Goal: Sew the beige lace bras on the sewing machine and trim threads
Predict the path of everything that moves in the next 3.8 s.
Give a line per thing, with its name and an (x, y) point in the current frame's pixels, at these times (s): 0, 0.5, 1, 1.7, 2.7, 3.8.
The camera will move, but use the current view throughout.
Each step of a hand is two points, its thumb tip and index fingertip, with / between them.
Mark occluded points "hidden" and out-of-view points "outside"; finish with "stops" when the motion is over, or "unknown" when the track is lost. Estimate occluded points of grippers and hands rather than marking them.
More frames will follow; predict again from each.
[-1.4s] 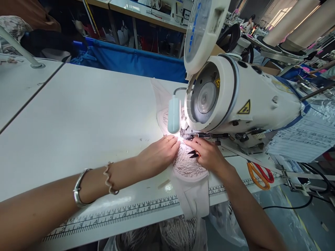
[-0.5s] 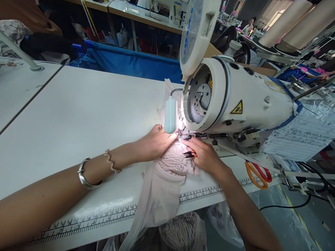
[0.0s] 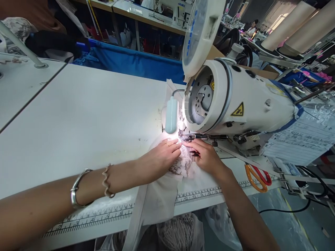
beige lace bra: (173, 160) (170, 155) (166, 150) (158, 143) (158, 143) (155, 135)
orange and black thread snips: (195, 153) (192, 159) (193, 163) (193, 160) (195, 160) hidden
left hand: (171, 156)/(178, 160) (178, 152)/(180, 154) (172, 147)/(172, 155) (174, 149)/(170, 152) (171, 147)/(175, 153) (173, 150)/(180, 152)
right hand: (196, 152)/(182, 144) (196, 149)/(182, 151) (187, 151)/(183, 155) (192, 149)/(179, 147) (191, 150)/(181, 149) (192, 148)/(183, 151)

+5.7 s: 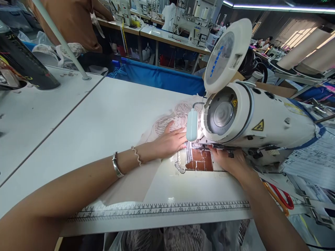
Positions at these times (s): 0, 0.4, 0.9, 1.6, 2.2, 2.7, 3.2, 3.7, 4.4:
beige lace bra: (167, 129) (167, 129) (167, 129) (141, 223) outside outside outside outside outside
left hand: (185, 143)/(187, 144) (185, 143)/(186, 143) (169, 123)/(175, 119) (149, 249)/(156, 246) outside outside outside outside outside

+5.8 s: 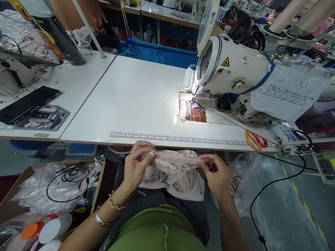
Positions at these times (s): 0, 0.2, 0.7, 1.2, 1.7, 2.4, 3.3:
beige lace bra: (173, 167) (173, 167) (173, 180) (176, 178) stops
orange and black thread snips: (210, 166) (210, 164) (191, 171) (201, 172) (205, 173) (203, 169) hidden
left hand: (155, 152)/(157, 153) (155, 153)/(155, 154) (181, 174)/(176, 180) (179, 168)/(173, 176) (179, 171)/(174, 180) (184, 174)/(180, 168) (184, 167)/(179, 177)
right hand: (199, 160)/(200, 161) (201, 159)/(201, 164) (179, 172)/(182, 171) (186, 172)/(187, 169) (189, 175)/(192, 176) (187, 165)/(195, 164) (183, 164)/(185, 164)

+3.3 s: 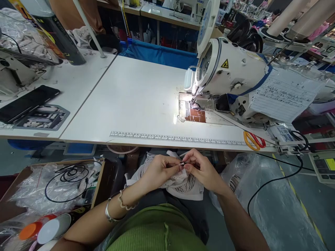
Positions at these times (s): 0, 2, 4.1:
beige lace bra: (177, 178) (175, 171) hidden
left hand: (184, 167)/(178, 177) (159, 169)/(150, 174) unknown
right hand: (183, 164)/(185, 163) (204, 177)/(212, 184) (285, 148)/(285, 143)

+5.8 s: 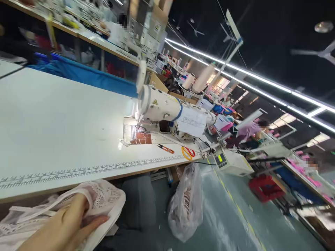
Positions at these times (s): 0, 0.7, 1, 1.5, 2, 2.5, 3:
beige lace bra: hidden (105, 232) (108, 231) (109, 228) (111, 228) (113, 224) (110, 235)
white power bank with blue print: hidden (125, 220) (110, 225) (114, 236) (117, 236) (118, 234) (145, 218)

